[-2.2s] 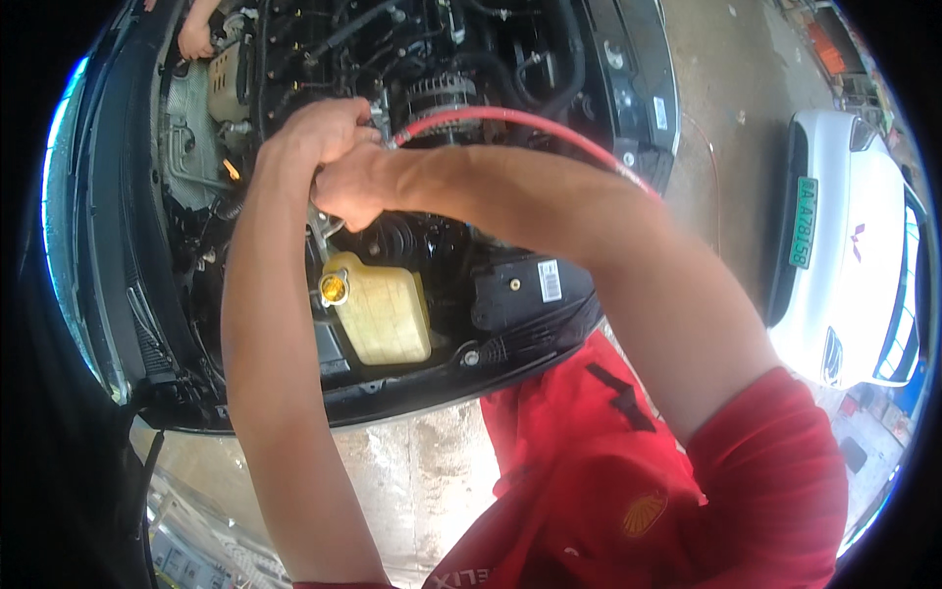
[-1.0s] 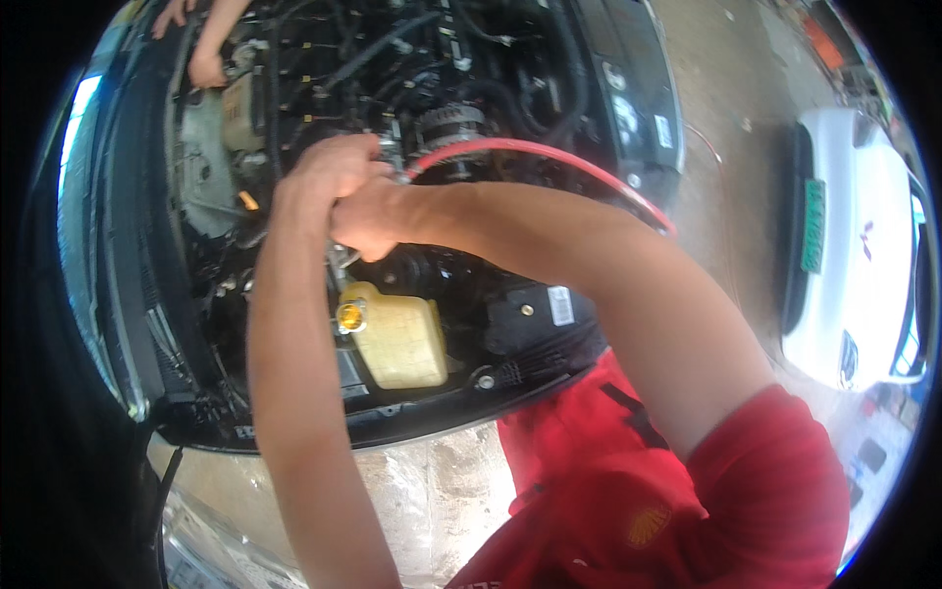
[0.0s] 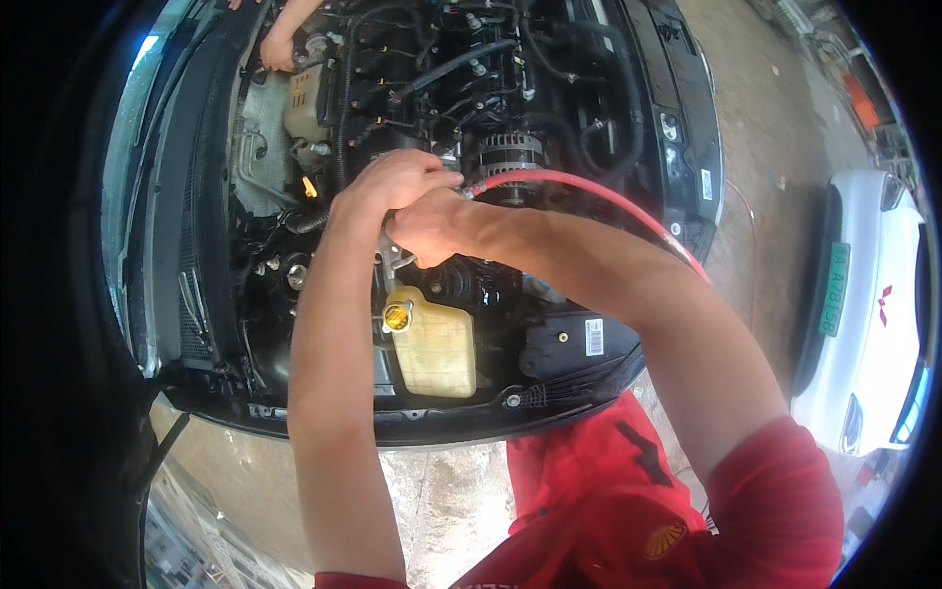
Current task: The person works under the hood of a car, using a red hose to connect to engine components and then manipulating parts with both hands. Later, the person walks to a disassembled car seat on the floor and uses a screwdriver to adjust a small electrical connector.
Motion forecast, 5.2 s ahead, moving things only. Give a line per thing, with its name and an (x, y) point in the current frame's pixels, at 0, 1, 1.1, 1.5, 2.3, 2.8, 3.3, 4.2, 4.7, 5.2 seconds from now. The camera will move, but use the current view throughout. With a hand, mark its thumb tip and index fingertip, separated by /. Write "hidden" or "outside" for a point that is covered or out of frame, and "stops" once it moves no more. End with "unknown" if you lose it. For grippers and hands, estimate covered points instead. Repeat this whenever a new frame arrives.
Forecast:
left hand: (455, 179)/(434, 181) (389, 200)/(392, 178) (388, 202)/(390, 180) (387, 198)/(389, 181) (391, 197)/(387, 182) (390, 198)/(387, 183) (393, 199)/(388, 184) (393, 200)/(388, 184) (387, 196)/(387, 181) (370, 192)/(372, 175)

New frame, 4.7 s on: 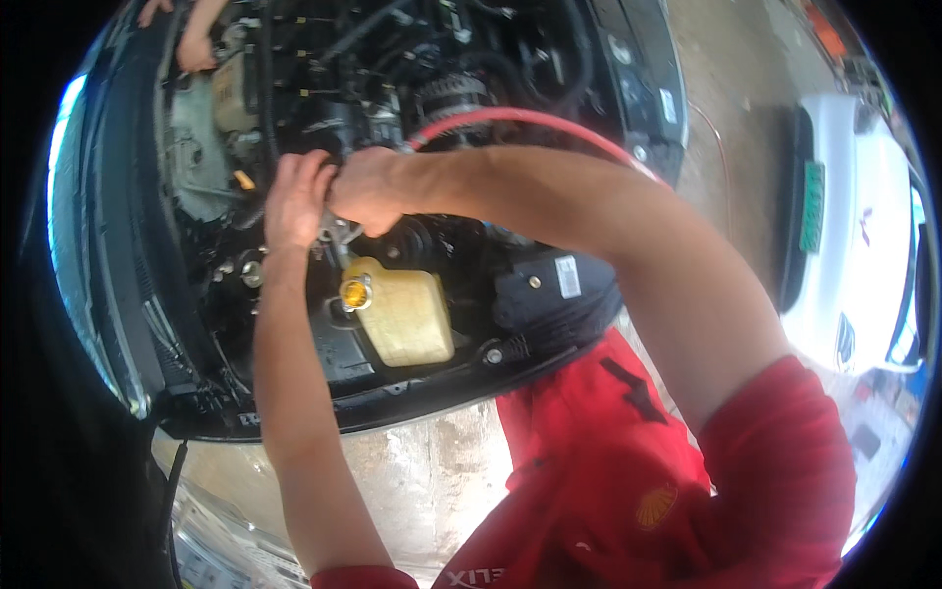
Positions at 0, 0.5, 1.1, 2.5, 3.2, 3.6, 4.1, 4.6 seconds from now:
red air hose: (551, 122) (551, 118) (547, 116) (554, 126) (550, 122) (549, 121) (527, 115) (523, 115)
left hand: (326, 169)/(323, 154) (309, 169)/(308, 150) (307, 178)/(308, 151) (323, 172)/(322, 157) (332, 171)/(324, 157) (334, 172)/(326, 155) stops
right hand: (377, 224)/(367, 209) (363, 222)/(352, 207) (357, 222)/(347, 207) (375, 222)/(363, 211) (379, 219)/(370, 207) (382, 223)/(373, 204) (383, 220)/(373, 201) (383, 220)/(372, 195)

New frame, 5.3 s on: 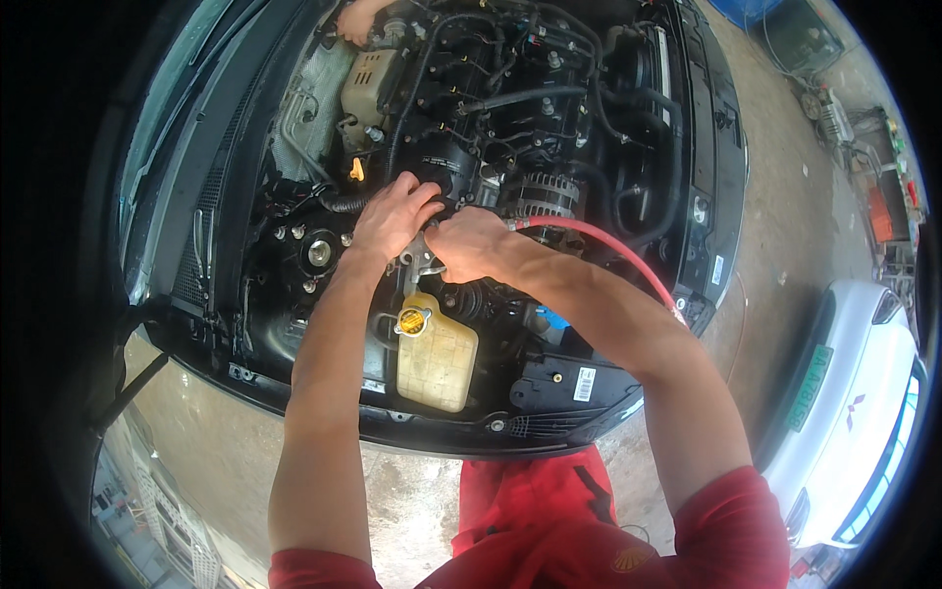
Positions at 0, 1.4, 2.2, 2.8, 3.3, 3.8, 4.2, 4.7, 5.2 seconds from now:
red air hose: (609, 240) (614, 244) (622, 251) (614, 242) (626, 254) (620, 257) stops
left hand: (435, 207)/(433, 192) (434, 208)/(434, 192) (432, 206)/(433, 190) (429, 202)/(430, 186) (416, 196)/(423, 181) (420, 202)/(424, 186) unknown

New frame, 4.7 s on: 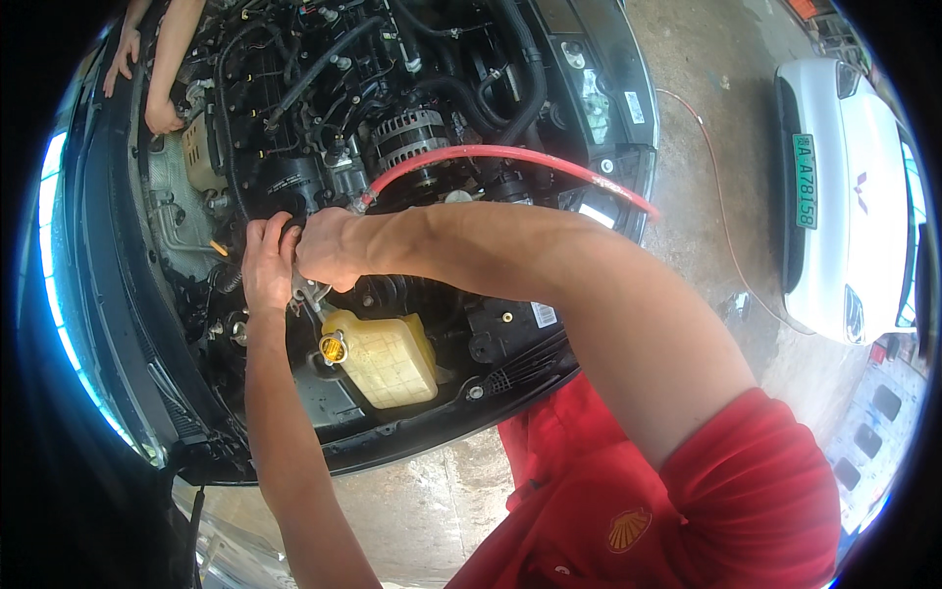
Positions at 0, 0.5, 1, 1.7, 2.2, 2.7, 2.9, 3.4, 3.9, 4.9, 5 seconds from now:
red air hose: (509, 152) (508, 152) (508, 152) (510, 151) (509, 151) (506, 150) (507, 151) (511, 151) (475, 146) stops
metal air blow gun: (309, 290) (310, 292) (311, 291) (312, 289) (314, 285) (315, 287) (315, 285) (316, 283) stops

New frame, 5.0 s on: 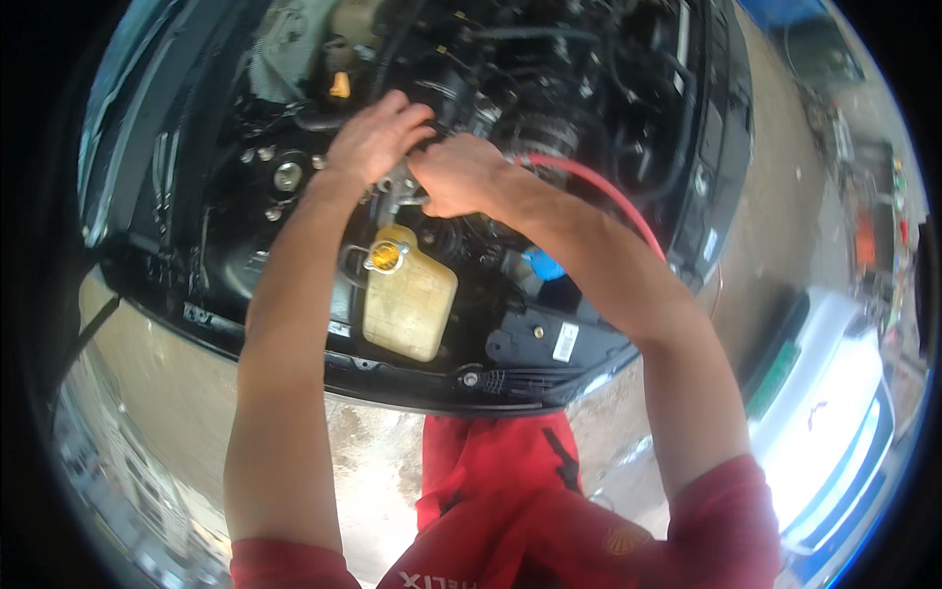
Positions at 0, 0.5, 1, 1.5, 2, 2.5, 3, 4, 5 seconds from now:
red air hose: (606, 186) (553, 148) (598, 187) (612, 200) (616, 206) (611, 211) (610, 211) (624, 211) (676, 424)
metal air blow gun: (400, 186) (385, 187) (383, 186) (385, 189) (382, 187) (383, 192) (383, 191) (396, 189) (695, 281)
left hand: (422, 131)/(422, 115) (390, 122)/(406, 100) (387, 124)/(405, 101) (383, 124)/(403, 103) (393, 123)/(405, 105) (405, 127)/(412, 111) (408, 130)/(414, 114) (418, 135)/(420, 118) (423, 133)/(423, 114)
right hand: (437, 201)/(437, 179) (420, 193)/(415, 175) (418, 193)/(412, 176) (421, 194)/(416, 177) (418, 194)/(410, 176) (420, 199)/(416, 183) (423, 203)/(415, 188) (433, 204)/(431, 183) (683, 322)/(715, 296)

